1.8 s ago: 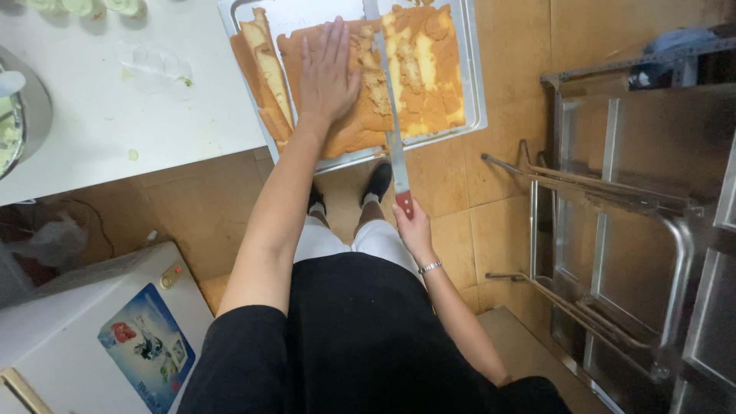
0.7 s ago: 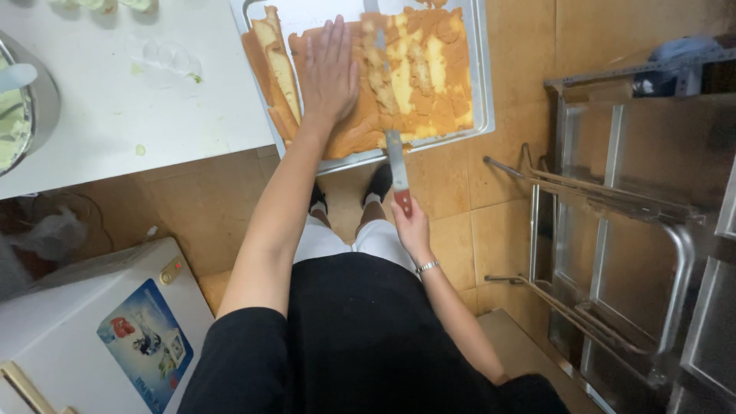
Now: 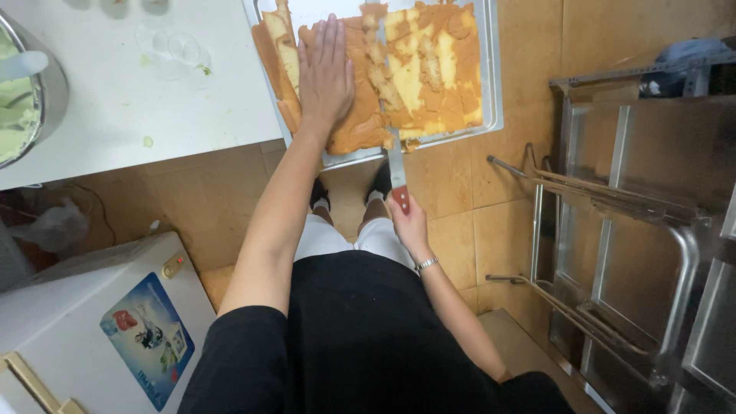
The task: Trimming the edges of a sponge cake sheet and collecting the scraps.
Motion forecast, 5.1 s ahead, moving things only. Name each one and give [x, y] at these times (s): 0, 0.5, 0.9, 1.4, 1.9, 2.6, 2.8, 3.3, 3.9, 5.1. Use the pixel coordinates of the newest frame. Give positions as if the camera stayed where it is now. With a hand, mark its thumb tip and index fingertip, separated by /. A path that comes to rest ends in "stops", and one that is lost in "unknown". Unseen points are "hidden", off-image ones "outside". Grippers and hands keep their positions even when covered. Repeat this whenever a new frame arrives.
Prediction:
long serrated knife with red handle: [391, 117] [383, 118] [385, 123] [407, 113] [401, 109] [393, 115] [390, 118] [390, 126] [378, 104] [377, 128]
wide strip of cake trimming: [381, 66] [371, 63] [349, 43] [307, 13] [300, 5] stops
left hand: [349, 61]/[336, 22] [372, 80]/[358, 35] [382, 87]/[392, 62] [337, 66]/[325, 29] [363, 147]/[370, 137] [320, 66]/[304, 35] [318, 54]/[299, 26] [309, 46]/[297, 23] stops
right hand: [391, 199]/[392, 198] [386, 199]/[388, 202] [402, 215]/[402, 214] [408, 203]/[412, 203] [400, 196]/[402, 198] [391, 199]/[393, 202] [388, 205]/[389, 207] [393, 212]/[396, 209] [384, 197]/[388, 194] [380, 215]/[382, 218]

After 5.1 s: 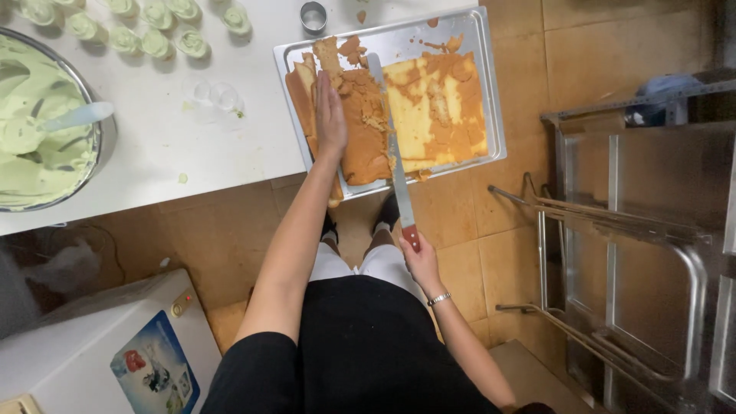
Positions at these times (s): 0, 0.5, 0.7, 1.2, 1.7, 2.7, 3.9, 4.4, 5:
long serrated knife with red handle: [394, 159] [391, 162] [390, 158] [381, 152] [375, 141] [361, 147] [345, 142] [387, 137] [430, 142]
clump of cake crust scraps: [370, 106] [370, 106] [370, 106] [370, 106] [370, 106] [370, 106] [323, 77] [342, 70] [377, 65]
left hand: [332, 89]/[323, 71] [333, 91]/[324, 72] [332, 87]/[324, 69] [332, 88]/[324, 70] [331, 88]/[324, 71] [326, 89]/[322, 70] [328, 81]/[311, 54] [358, 122]/[346, 95] [333, 75]/[335, 62]
right hand: [401, 239]/[402, 241] [395, 233]/[397, 237] [393, 232]/[395, 238] [389, 232]/[392, 233] [382, 220]/[388, 221] [372, 229]/[376, 230] [361, 219]/[362, 223] [405, 215]/[397, 227] [453, 202]/[444, 220]

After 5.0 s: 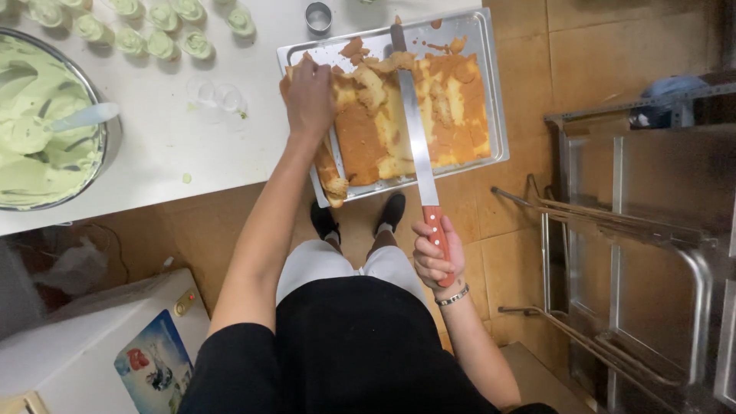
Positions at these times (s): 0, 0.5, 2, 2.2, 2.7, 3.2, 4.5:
long serrated knife with red handle: [422, 155] [436, 163] [497, 188] [499, 191] [497, 195] [499, 194] [471, 201]
clump of cake crust scraps: [366, 80] [366, 60] [330, 57] stops
left hand: [326, 86]/[328, 73] [347, 54]/[343, 45] [405, 58]/[400, 56] [418, 61]/[415, 48] [445, 117]/[443, 79] [429, 47]/[432, 34] [412, 88]/[407, 41]
right hand: [444, 215]/[435, 234] [460, 214]/[453, 233] [509, 258]/[494, 272] [508, 256]/[495, 271] [502, 257]/[488, 267] [504, 258]/[489, 269] [474, 257]/[463, 266]

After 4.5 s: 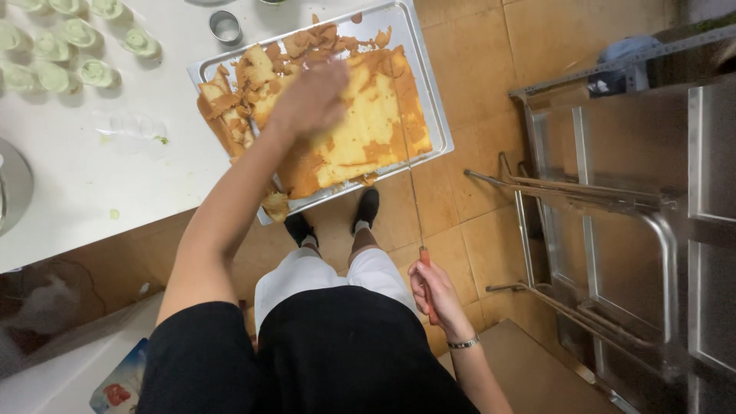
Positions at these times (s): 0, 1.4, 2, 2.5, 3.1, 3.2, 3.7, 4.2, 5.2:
long serrated knife with red handle: [415, 205] [327, 181] [324, 179] [312, 172] [307, 163] [311, 168] [310, 176] [306, 184] [295, 181]
left hand: [336, 94]/[324, 44] [261, 157]/[250, 134] [256, 158]/[252, 136] [253, 160]/[249, 136] [253, 160]/[249, 136] [252, 160]/[248, 135] [247, 161]/[245, 135] stops
right hand: [423, 263]/[412, 274] [347, 260]/[352, 264] [341, 259]/[345, 261] [333, 252]/[337, 256] [327, 248]/[331, 251] [329, 252]/[331, 252] [328, 259]/[331, 262] [327, 265]/[330, 266] [316, 263]/[319, 261]

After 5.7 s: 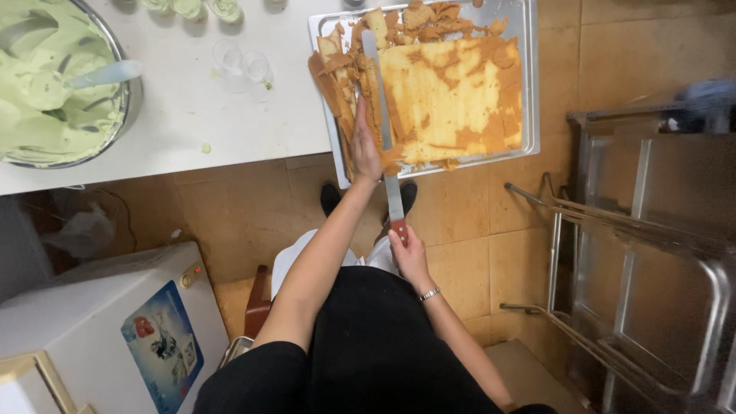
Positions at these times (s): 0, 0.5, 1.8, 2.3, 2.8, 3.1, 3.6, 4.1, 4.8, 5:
long serrated knife with red handle: [388, 144] [383, 131] [365, 115] [404, 113] [447, 101] [424, 117] [399, 139] [396, 140] stops
left hand: [362, 125]/[360, 97] [363, 124]/[360, 97] [411, 132]/[405, 95] [356, 35]/[352, 21] [359, 57]/[358, 24] [362, 65]/[358, 41] [360, 119]/[360, 99] stops
right hand: [390, 232]/[390, 229] [388, 218]/[390, 224] [379, 190]/[385, 191] [407, 189]/[410, 191] [440, 197]/[446, 196] [427, 216]/[429, 213] [403, 225]/[404, 226] [400, 225]/[400, 225] [394, 224]/[392, 218] [395, 225]/[396, 228]

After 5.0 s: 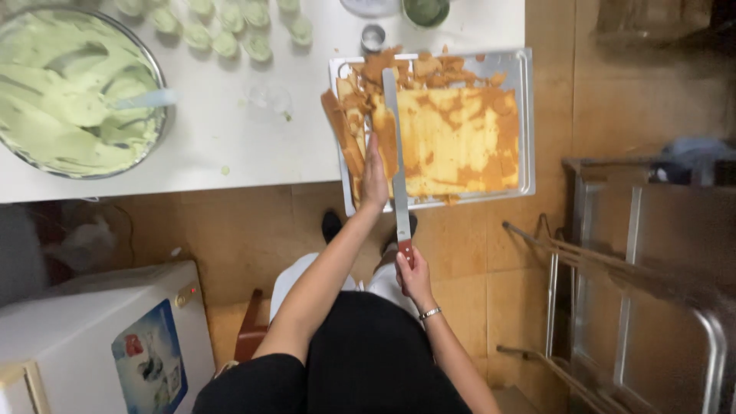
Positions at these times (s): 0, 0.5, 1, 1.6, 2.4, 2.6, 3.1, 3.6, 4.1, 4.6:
long serrated knife with red handle: [398, 173] [393, 170] [390, 164] [381, 149] [506, 171] [506, 190] [501, 164] [501, 163] [489, 165] [536, 145]
thin brown cake crust strip: [388, 144] [388, 144] [388, 144] [381, 124] [368, 97] [363, 102] stops
left hand: [373, 152]/[372, 134] [373, 150]/[374, 132] [376, 151]/[375, 134] [380, 141]/[364, 120] [398, 148]/[394, 127] [457, 179]/[458, 153] [479, 189]/[477, 153] [517, 186]/[515, 148] [520, 170]/[520, 168] [406, 105]/[417, 89]
right hand: [398, 253]/[399, 256] [394, 244]/[394, 245] [395, 242]/[396, 244] [390, 233]/[393, 233] [482, 250]/[488, 242] [500, 253]/[517, 236] [501, 251]/[518, 232] [507, 249]/[521, 229] [505, 251]/[517, 231] [535, 228]/[549, 209]

